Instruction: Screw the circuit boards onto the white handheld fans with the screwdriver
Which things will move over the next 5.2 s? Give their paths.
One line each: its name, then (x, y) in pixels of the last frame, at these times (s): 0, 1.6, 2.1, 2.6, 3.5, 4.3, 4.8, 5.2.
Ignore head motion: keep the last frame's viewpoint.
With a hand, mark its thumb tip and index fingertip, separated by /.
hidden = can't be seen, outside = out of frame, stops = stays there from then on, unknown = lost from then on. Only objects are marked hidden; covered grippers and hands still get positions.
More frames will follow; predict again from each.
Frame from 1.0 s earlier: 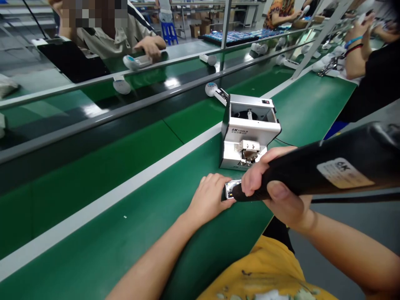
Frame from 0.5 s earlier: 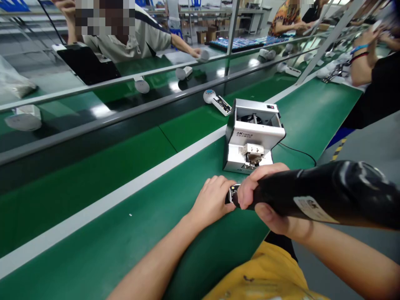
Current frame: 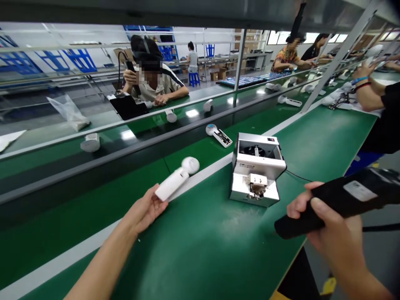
black electric screwdriver: (338, 203) (347, 211) (359, 172) (337, 180) (321, 181) (333, 219) (332, 188) (332, 167)
white handheld fan: (177, 179) (133, 185) (133, 185) (133, 185) (133, 185) hidden hidden hidden
white handheld fan: (219, 135) (203, 221) (263, 227) (261, 227) (261, 227) (257, 226) (256, 228) (266, 223)
left hand: (160, 186)/(164, 186) (192, 231)/(191, 212) (246, 241)/(252, 225) (248, 243)/(248, 224) (250, 243)/(248, 227) (248, 243)/(248, 226) (243, 250)/(243, 220) (231, 233)/(234, 218)
right hand: (309, 196)/(311, 188) (318, 204)/(326, 192) (305, 168)/(320, 157) (281, 184)/(290, 171) (273, 186)/(282, 170) (287, 222)/(293, 203) unknown

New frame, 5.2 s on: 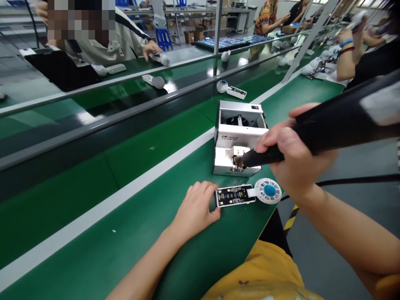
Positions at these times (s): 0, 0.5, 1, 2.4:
black electric screwdriver: (328, 125) (291, 149) (267, 153) (290, 205)
white handheld fan: (248, 194) (244, 195) (242, 195) (229, 198)
left hand: (214, 207)/(217, 193) (226, 206)/(223, 190) (227, 206)/(221, 190) (226, 205)/(226, 193)
right hand: (279, 128)/(296, 115) (242, 165)/(251, 148) (222, 170)/(228, 157) (233, 213)/(242, 188)

